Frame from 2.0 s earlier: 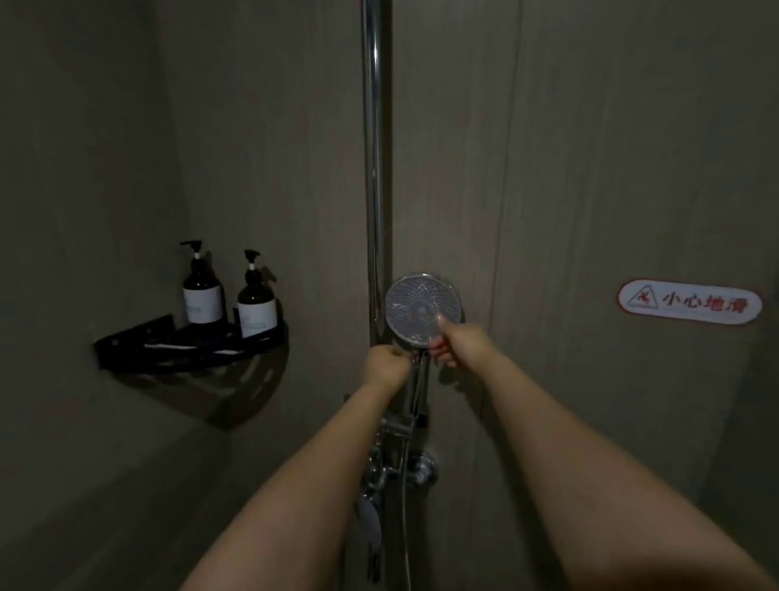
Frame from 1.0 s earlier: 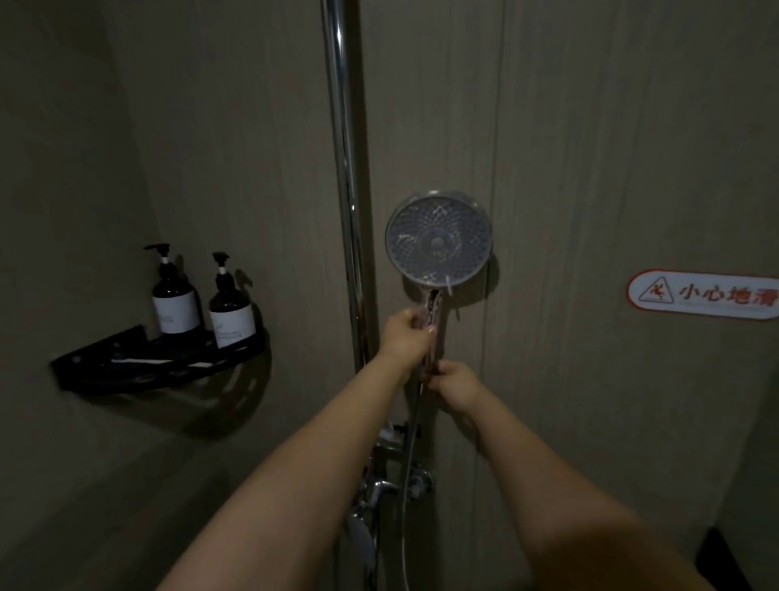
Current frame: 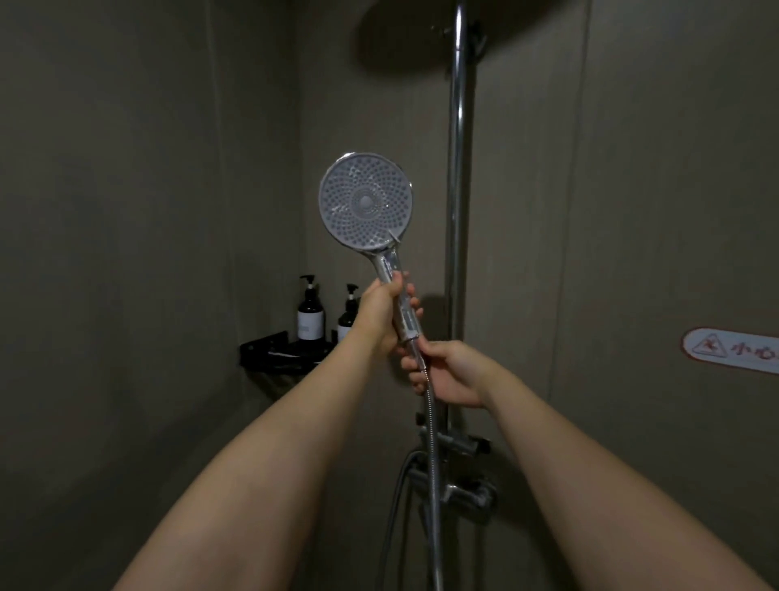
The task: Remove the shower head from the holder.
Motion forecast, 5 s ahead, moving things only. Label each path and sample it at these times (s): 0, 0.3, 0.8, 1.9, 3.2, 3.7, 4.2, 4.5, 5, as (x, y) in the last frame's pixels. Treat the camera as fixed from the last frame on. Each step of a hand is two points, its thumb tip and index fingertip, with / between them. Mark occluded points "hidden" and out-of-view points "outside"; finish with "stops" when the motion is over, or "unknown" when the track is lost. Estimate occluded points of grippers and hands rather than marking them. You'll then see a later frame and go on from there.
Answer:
round chrome shower head: (370, 218) (331, 218) (292, 238) (291, 232) (303, 232) (309, 232) (309, 233) (309, 236) (305, 238)
flexible metal shower hose: (435, 494) (388, 488) (414, 493) (381, 490) (393, 485) (411, 488) (401, 493) stops
left hand: (399, 275)/(408, 278) (360, 276)/(367, 279) (334, 290)/(340, 293) (334, 285)/(338, 289) (345, 285)/(350, 290) stops
right hand: (411, 341)/(397, 352) (373, 347)/(360, 354) (353, 350)/(348, 359) (350, 337)/(341, 354) (371, 341)/(355, 345) (367, 344)/(360, 350) (372, 340)/(362, 350) (368, 346)/(361, 360) (371, 347)/(366, 355)

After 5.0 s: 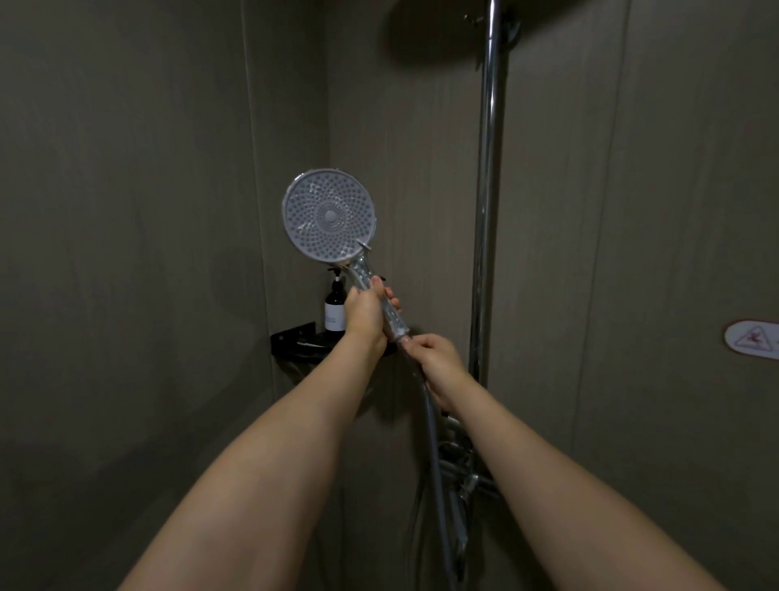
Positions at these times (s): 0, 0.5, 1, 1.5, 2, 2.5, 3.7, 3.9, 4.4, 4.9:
round chrome shower head: (336, 230) (344, 234) (353, 234) (361, 235) (364, 234) (362, 234) (360, 249) (361, 251) (366, 263) (396, 282)
flexible metal shower hose: (437, 481) (435, 480) (443, 483) (446, 486) (444, 486) (448, 489) (446, 498) (455, 493) (478, 505) (516, 531)
left hand: (377, 281)/(383, 284) (381, 284)/(387, 287) (390, 285)/(394, 288) (396, 286)/(400, 288) (397, 287)/(400, 287) (397, 287)/(402, 287) (392, 299)/(396, 301) (391, 303)/(394, 305) (394, 313)/(398, 316) (414, 332)/(417, 336)
right hand: (400, 337)/(395, 345) (397, 341)/(393, 354) (406, 343)/(396, 358) (410, 349)/(403, 357) (411, 344)/(400, 356) (410, 346)/(405, 356) (435, 347)/(428, 349) (443, 317)/(439, 317) (463, 348)/(465, 341) (514, 410)/(522, 413)

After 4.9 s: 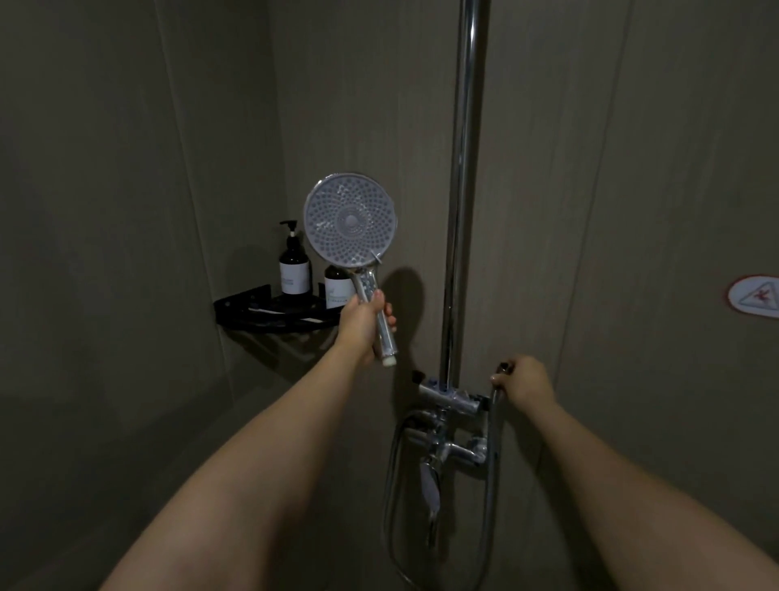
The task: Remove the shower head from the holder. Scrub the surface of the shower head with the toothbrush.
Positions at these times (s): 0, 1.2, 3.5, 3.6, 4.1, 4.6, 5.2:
round chrome shower head: (355, 235) (350, 246) (170, 243) (170, 245) (191, 269) (237, 333) (253, 335)
flexible metal shower hose: (491, 506) (466, 498) hidden hidden hidden (455, 544) (455, 544)
white toothbrush: (275, 312) (275, 312) (272, 311) (267, 308) (245, 243) (220, 325) (266, 290)
left hand: (379, 295)/(382, 299) (369, 302)/(372, 303) (197, 293)/(199, 296) (195, 294)/(198, 296) (210, 319)/(197, 325) (247, 387)/(228, 400) (263, 396)/(246, 409)
right hand: (491, 378)/(500, 380) (476, 392)/(474, 390) (295, 308)/(302, 310) (291, 310)/(296, 312) (265, 261)/(264, 279) (259, 332)/(255, 352) (288, 315)/(290, 330)

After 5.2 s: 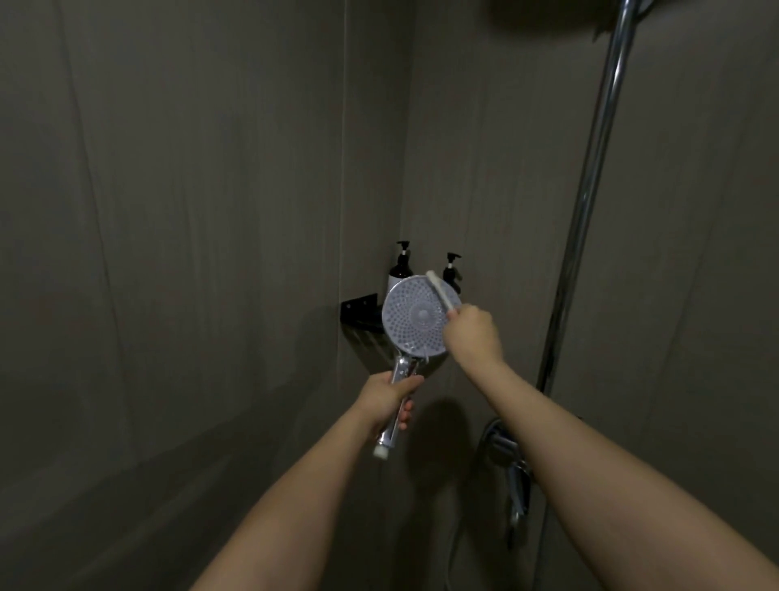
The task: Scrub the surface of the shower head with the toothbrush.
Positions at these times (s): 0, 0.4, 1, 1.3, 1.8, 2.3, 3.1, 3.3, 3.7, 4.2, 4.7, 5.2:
round chrome shower head: (417, 330) (404, 318) (405, 313) (412, 312) (416, 312) (420, 317) (421, 308) (425, 307) (425, 311) (429, 313) (427, 317) (414, 310)
white toothbrush: (443, 296) (400, 326) (444, 282) (438, 310) (436, 342) (437, 352) (421, 330) (439, 299) (424, 302) (466, 275) (464, 291) (426, 326)
left hand: (421, 380)/(411, 387) (411, 368)/(401, 374) (412, 365)/(402, 371) (418, 365)/(405, 373) (424, 367)/(415, 374) (427, 372)/(419, 379) (425, 363)/(418, 369) (429, 363)/(422, 368) (432, 367)/(424, 372) (431, 367)/(422, 373) (428, 368)/(419, 375) (420, 363)/(415, 369)
right hand: (448, 318)/(445, 330) (422, 331)/(419, 347) (454, 314)/(440, 324) (454, 326)/(445, 342) (463, 344)/(455, 357) (461, 347)/(454, 364) (446, 327)/(441, 346) (455, 312)/(443, 324) (442, 317)/(439, 341) (472, 300)/(464, 309) (474, 309)/(471, 320) (454, 328)/(448, 343)

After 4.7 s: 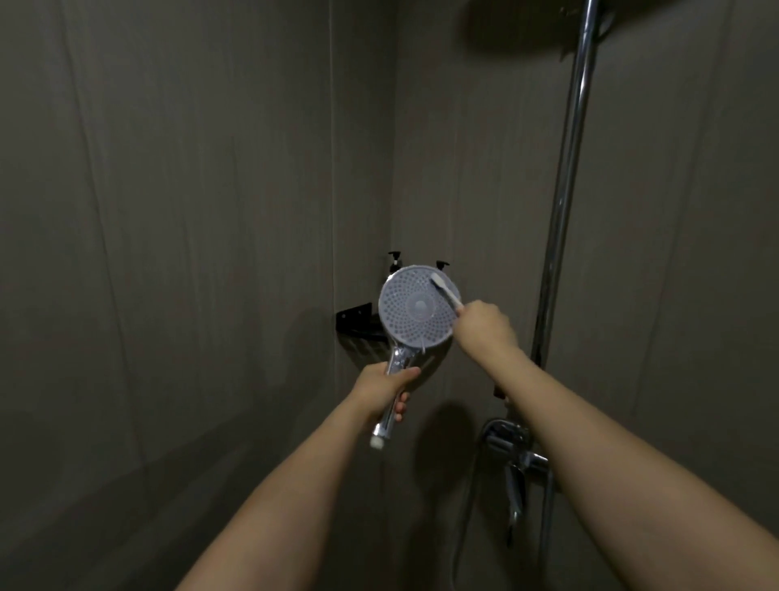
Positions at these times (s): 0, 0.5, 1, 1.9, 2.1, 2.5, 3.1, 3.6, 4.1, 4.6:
round chrome shower head: (415, 322) (403, 315) (407, 317) (414, 320) (409, 325) (394, 322) (403, 325) (413, 323) (409, 311) (402, 310)
white toothbrush: (449, 296) (415, 330) (420, 335) (418, 346) (432, 349) (465, 321) (448, 333) (427, 365) (419, 400) (424, 411)
left hand: (418, 369)/(409, 376) (410, 366)/(405, 371) (415, 368)/(410, 373) (422, 368)/(414, 376) (417, 373)/(407, 381) (405, 368)/(397, 374) (376, 340)/(410, 383) (375, 338)/(422, 379) (375, 330)/(421, 362) (373, 331)/(415, 365)
right hand: (459, 312)/(457, 323) (441, 331)/(437, 346) (449, 337)/(444, 348) (434, 353)/(439, 365) (447, 355)/(455, 363) (475, 332)/(479, 342) (460, 341)/(464, 371) (441, 365)/(463, 386) (433, 396)/(456, 414) (436, 411)/(464, 418)

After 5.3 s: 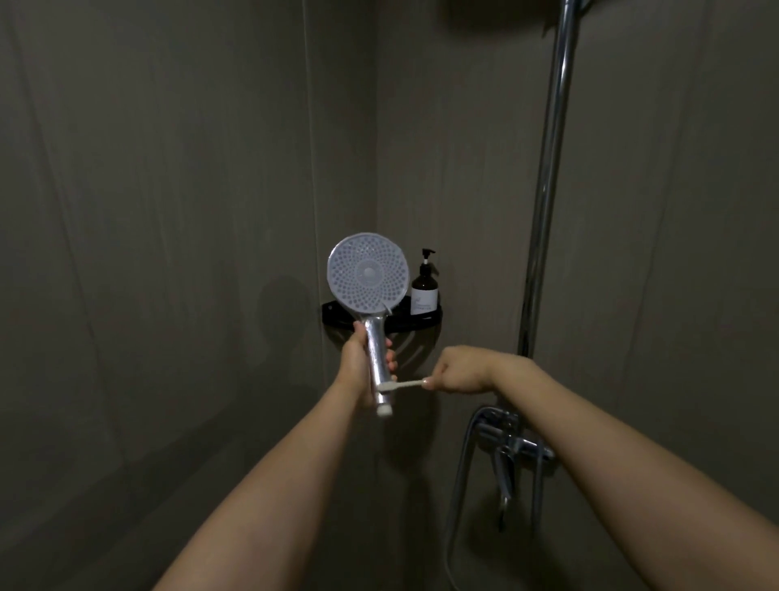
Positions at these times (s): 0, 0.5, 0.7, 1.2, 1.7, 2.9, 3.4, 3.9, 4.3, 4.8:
round chrome shower head: (370, 290) (365, 289) (346, 288) (358, 289) (414, 296) (416, 313) (430, 360) (427, 399) (434, 394) (440, 380)
white toothbrush: (407, 384) (408, 395) (419, 399) (423, 396) (442, 249) (442, 334) (452, 349) (478, 402) (472, 400) (477, 387)
left hand: (359, 320)/(388, 347) (353, 314)/(383, 345) (350, 318)/(374, 341) (358, 318)/(380, 345) (399, 328)/(414, 362) (406, 345)/(422, 380) (442, 401)/(447, 417) (473, 439)/(478, 434) (475, 433)/(475, 430) (477, 418)/(477, 415)
right hand: (420, 382)/(448, 390) (422, 392)/(447, 402) (430, 395)/(460, 403) (429, 394)/(454, 402) (446, 275)/(445, 283) (464, 337)/(463, 352) (455, 371)/(445, 373) (466, 425)/(472, 425) (509, 410)/(499, 423) (514, 422)/(504, 416)

